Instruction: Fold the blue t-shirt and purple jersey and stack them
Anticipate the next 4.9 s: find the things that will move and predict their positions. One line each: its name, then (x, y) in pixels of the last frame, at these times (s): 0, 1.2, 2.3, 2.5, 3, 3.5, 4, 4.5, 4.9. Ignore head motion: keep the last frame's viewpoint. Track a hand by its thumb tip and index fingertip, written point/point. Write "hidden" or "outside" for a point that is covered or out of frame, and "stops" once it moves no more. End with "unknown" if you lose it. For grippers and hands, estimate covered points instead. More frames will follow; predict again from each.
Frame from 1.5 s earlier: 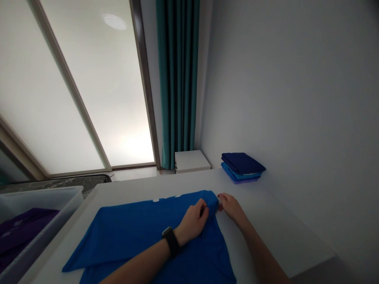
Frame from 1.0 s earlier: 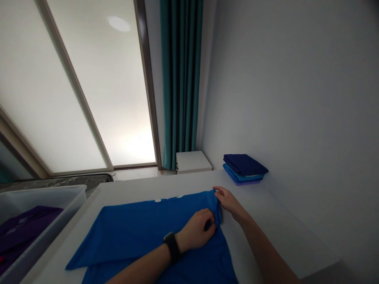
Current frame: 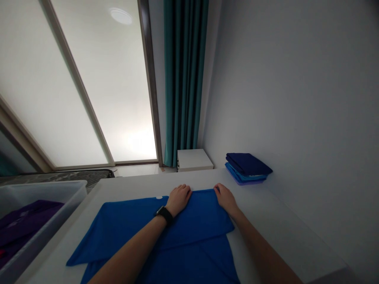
blue t-shirt: (163, 241) (165, 242) (167, 231) (167, 230) (166, 230) (167, 229) (167, 229) (168, 228) (168, 225)
left hand: (191, 191)/(190, 194) (145, 224)/(149, 206) (144, 195)/(145, 196) (144, 194)/(145, 196) (144, 191)/(144, 194) (144, 191)/(144, 194) (144, 191)/(145, 194) (144, 190)/(145, 193) (143, 188)/(145, 191)
right hand: (216, 189)/(213, 190) (182, 218)/(183, 201) (187, 190)/(185, 191) (187, 189)/(187, 192) (190, 187)/(190, 190) (194, 187)/(194, 190) (199, 187)/(198, 190) (199, 184)/(199, 188) (199, 181)/(199, 185)

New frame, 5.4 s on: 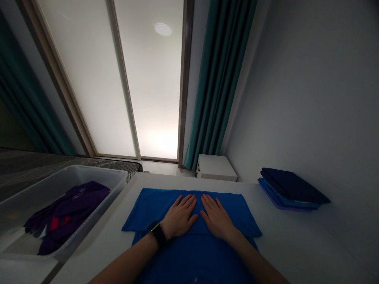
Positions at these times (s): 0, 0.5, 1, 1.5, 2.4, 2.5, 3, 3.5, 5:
blue t-shirt: (194, 233) (193, 231) (194, 232) (192, 232) (189, 232) (190, 231) (190, 215) (192, 203) (189, 225)
left hand: (199, 215)/(201, 200) (173, 200)/(172, 189) (163, 195)/(161, 186) (183, 203)/(184, 191) (152, 193)/(153, 192) (153, 192)/(153, 192) (154, 177)/(154, 178) (146, 173)/(147, 174) (159, 210)/(168, 198)
right hand: (200, 211)/(199, 198) (225, 201)/(231, 193) (229, 203)/(237, 197) (197, 203)/(199, 192) (230, 203)/(228, 198) (231, 203)/(229, 200) (228, 183)/(225, 183) (237, 182)/(233, 181) (225, 214)/(216, 208)

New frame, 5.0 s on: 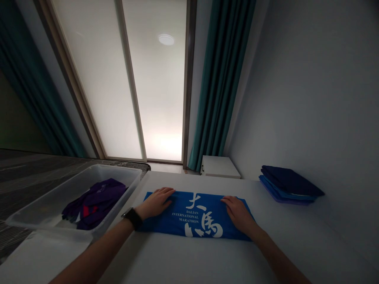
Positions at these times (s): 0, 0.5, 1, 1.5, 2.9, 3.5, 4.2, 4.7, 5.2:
blue t-shirt: (197, 215) (198, 214) (198, 215) (198, 216) (199, 216) (198, 216) (201, 178) (196, 204) (195, 208)
left hand: (171, 201)/(178, 192) (171, 198)/(173, 189) (169, 197)/(172, 188) (186, 213)/(188, 199) (175, 205)/(180, 197) (170, 198)/(172, 195) (166, 181)/(168, 179) (151, 219)/(161, 214) (156, 224)/(159, 215)
right hand: (228, 206)/(220, 201) (234, 202)/(233, 193) (239, 203)/(237, 196) (193, 214)/(193, 202) (206, 206)/(200, 199) (229, 205)/(227, 201) (237, 192)/(234, 190) (241, 226)/(236, 224) (242, 232)/(238, 226)

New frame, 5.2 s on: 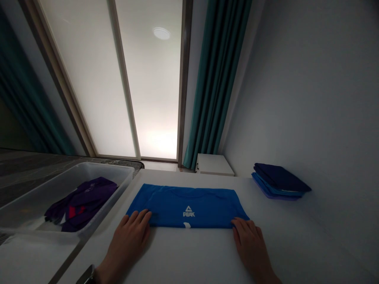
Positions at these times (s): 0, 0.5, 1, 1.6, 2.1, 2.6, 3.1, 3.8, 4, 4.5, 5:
blue t-shirt: (189, 206) (189, 206) (194, 219) (195, 220) (192, 219) (194, 220) (193, 219) (192, 218) (194, 218) (195, 220) (193, 217)
left hand: (148, 224)/(152, 214) (165, 205)/(166, 193) (158, 208)/(162, 198) (151, 202)/(154, 204) (150, 202)/(152, 205) (150, 206)/(155, 202) (140, 226)/(144, 217) (138, 222)/(142, 221) (152, 202)/(157, 202) (165, 198)/(165, 198) (164, 196)/(163, 198)
right hand: (234, 228)/(231, 223) (216, 206)/(216, 196) (223, 220)/(222, 207) (162, 204)/(156, 204) (156, 208)/(155, 208) (158, 201)/(154, 202) (157, 199)/(152, 197) (178, 191)/(174, 189) (193, 195)/(189, 195) (216, 197)/(215, 198) (217, 196)/(216, 199)

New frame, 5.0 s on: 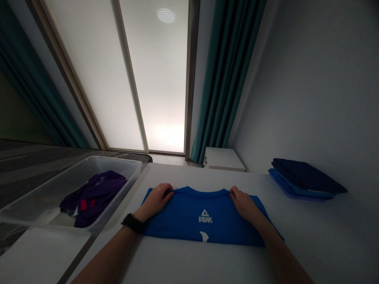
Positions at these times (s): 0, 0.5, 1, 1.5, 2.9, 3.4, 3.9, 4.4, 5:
blue t-shirt: (205, 215) (205, 212) (205, 213) (204, 212) (194, 216) stops
left hand: (173, 192)/(172, 194) (170, 190)/(172, 190) (169, 192)/(170, 192) (169, 191)/(167, 193) (244, 209)/(249, 207) (248, 212)/(250, 213) (248, 209)/(251, 210) (248, 208)/(253, 209) (259, 204)/(257, 206)
right hand: (230, 193)/(228, 197) (229, 194)/(225, 188) (238, 195)/(233, 192) (247, 205)/(241, 202) (259, 212)/(253, 214) (270, 241)/(263, 236) (274, 229)/(265, 219) (278, 230)/(268, 219) (273, 239)/(276, 253)

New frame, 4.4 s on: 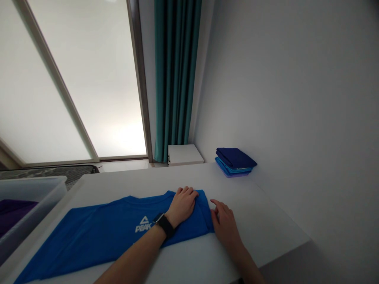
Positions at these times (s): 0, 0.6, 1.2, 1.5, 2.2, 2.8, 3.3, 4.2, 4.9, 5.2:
left hand: (194, 199)/(198, 198) (204, 192)/(203, 194) (202, 187)/(202, 189) (199, 184)/(200, 187) (190, 197)/(193, 195) (131, 192)/(135, 192) (107, 208)/(113, 206) (102, 208)/(105, 211) (116, 207)/(126, 202) (110, 206)/(119, 201)
right hand: (215, 210)/(210, 202) (212, 219)/(215, 229) (214, 219)/(212, 218) (218, 218)/(212, 216) (203, 223)/(197, 208) (200, 214)/(195, 204) (173, 195)/(171, 193) (174, 191)/(171, 189) (177, 196)/(172, 194) (183, 197)/(178, 192)

